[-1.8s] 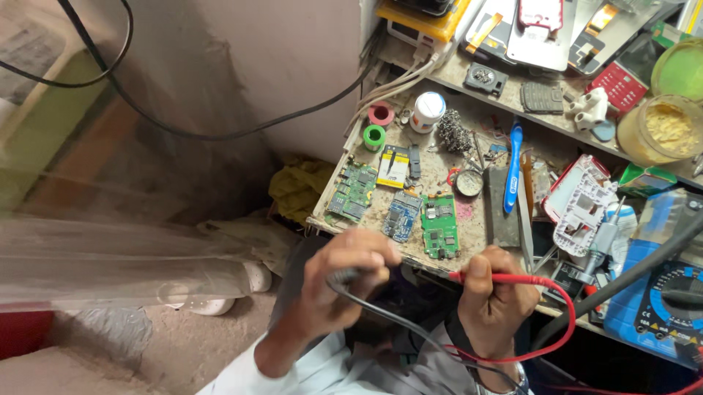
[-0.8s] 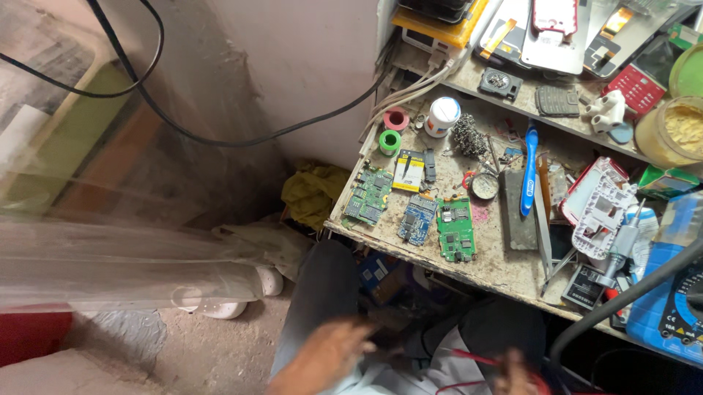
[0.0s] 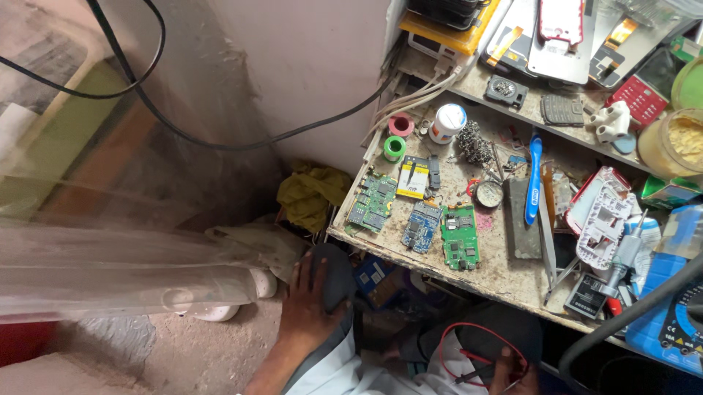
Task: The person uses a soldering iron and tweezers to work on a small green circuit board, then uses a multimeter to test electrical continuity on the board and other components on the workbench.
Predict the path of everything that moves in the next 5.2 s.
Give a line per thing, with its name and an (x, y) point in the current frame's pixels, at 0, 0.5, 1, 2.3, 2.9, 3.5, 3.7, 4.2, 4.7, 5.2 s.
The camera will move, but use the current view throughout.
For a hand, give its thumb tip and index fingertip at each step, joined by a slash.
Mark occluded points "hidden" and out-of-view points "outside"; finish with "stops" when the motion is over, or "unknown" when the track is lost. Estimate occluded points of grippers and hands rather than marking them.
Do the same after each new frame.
right hand: (509, 327)/(518, 322) (507, 326)/(512, 319) (503, 327)/(510, 325) (505, 332)/(511, 339) (503, 332)/(511, 340) (501, 328)/(508, 333) (504, 320)/(510, 320) (502, 319)/(504, 323) (504, 316)/(512, 321) (503, 314)/(529, 307)

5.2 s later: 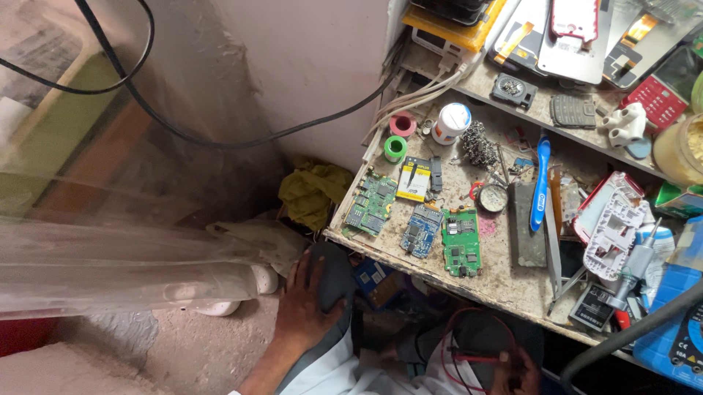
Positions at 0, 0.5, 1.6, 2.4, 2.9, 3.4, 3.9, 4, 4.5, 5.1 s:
red test probe with lead: (481, 358) (465, 388) stops
small blue circuit board: (422, 232) (422, 232) (421, 233) (406, 246) (406, 246) (406, 246) (406, 246) (406, 246) (406, 246) (424, 232)
right hand: (504, 321)/(532, 315) (454, 358)/(465, 350) (436, 256)/(444, 250) (462, 267)/(477, 251) (455, 270)/(473, 253) (433, 258)/(439, 249) (429, 357)/(433, 349) (435, 361)/(438, 357) (454, 342)/(461, 335) (418, 248)/(444, 226)

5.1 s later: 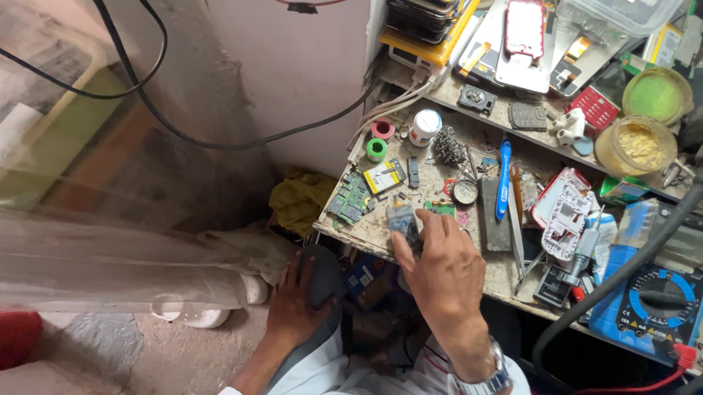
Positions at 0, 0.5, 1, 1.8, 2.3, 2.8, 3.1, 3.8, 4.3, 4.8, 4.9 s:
right hand: (397, 237)/(420, 216) (440, 252)/(446, 244) (423, 356)/(429, 354) (459, 392)/outside (459, 392)/outside (459, 393)/outside (459, 393)/outside (459, 392)/outside (458, 391)/(463, 394) (529, 291)/(544, 296) (520, 274)/(535, 284)

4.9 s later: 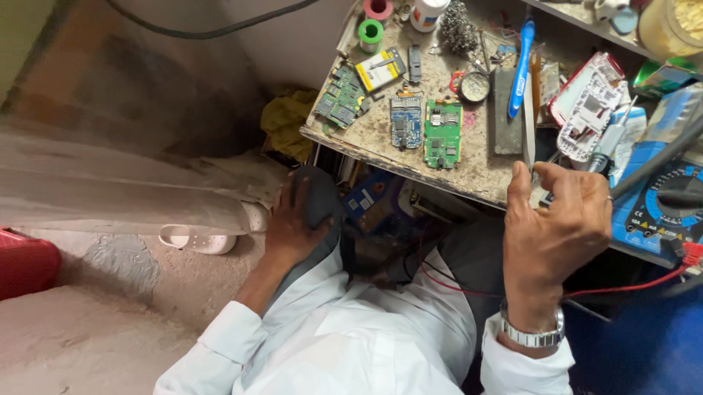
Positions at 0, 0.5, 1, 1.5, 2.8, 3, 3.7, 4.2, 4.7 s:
long metal tweezers: (528, 132) (503, 237) (320, 179) (330, 140) (345, 127) (351, 98) (343, 101) (337, 103) (343, 120)
left hand: (334, 220)/(305, 171) (353, 228)/(344, 202) (358, 189)/(357, 175) (365, 141)/(360, 124) (367, 139)/(366, 125) (371, 109)/(368, 97) (356, 89)/(347, 78) (361, 117)/(360, 103) (368, 120)/(359, 101)
right hand: (524, 173)/(539, 181) (511, 235)/(514, 248) (444, 237)/(446, 233) (466, 203)/(477, 200) (465, 192)/(474, 190) unknown

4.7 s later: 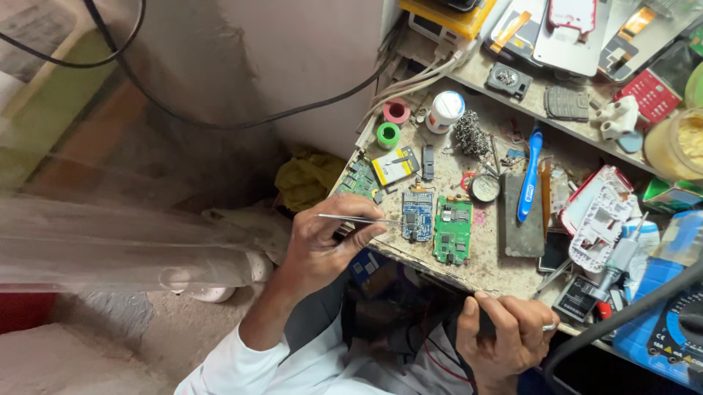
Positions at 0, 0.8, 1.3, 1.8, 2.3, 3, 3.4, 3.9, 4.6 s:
long metal tweezers: (358, 219) (366, 224) (366, 225) (362, 224) (352, 236) (359, 240) stops
left hand: (384, 231)/(376, 213) (389, 237)/(367, 201) (386, 238)/(382, 208) (384, 235)/(376, 217) (377, 242)/(368, 226) (383, 245)/(372, 231) stops

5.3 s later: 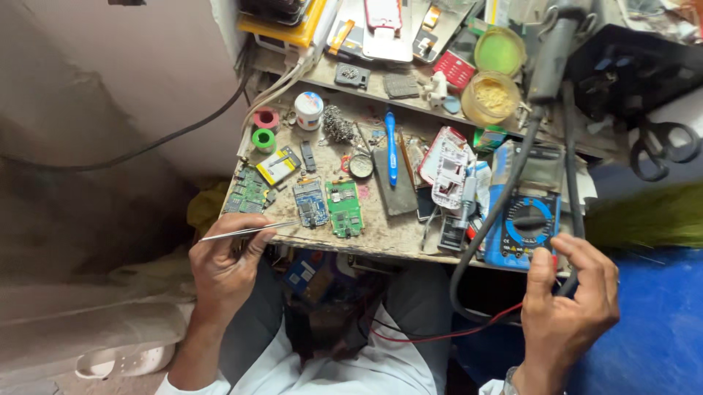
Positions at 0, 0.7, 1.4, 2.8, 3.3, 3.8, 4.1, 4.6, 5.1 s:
blue digital multimeter: (524, 206) (546, 237) (324, 328) (303, 332) (304, 333) (295, 328) (271, 331) (229, 342) (287, 389)
red test probe with lead: (404, 339) (404, 339) hidden hidden hidden hidden (343, 365) (332, 383) (290, 333)
black test probe with lead: (390, 327) (390, 327) hidden hidden hidden hidden hidden outside hidden
long metal tweezers: (248, 230) (194, 277) (269, 324) hidden hidden hidden hidden hidden hidden
left hand: (273, 230)/(263, 220) (199, 278)/(219, 269) (301, 324)/(310, 321) (292, 334)/(290, 321) (296, 341)/(292, 326) (281, 336)/(283, 323) (241, 351)/(253, 321) outside/(205, 321) outside/(254, 384)
right hand: (541, 254)/(555, 256) (520, 289)/(574, 276) outside/(356, 338) (312, 367)/(312, 351) (319, 337)/(325, 338) (313, 365)/(330, 334) outside/(304, 386) outside (300, 359)/(292, 338)

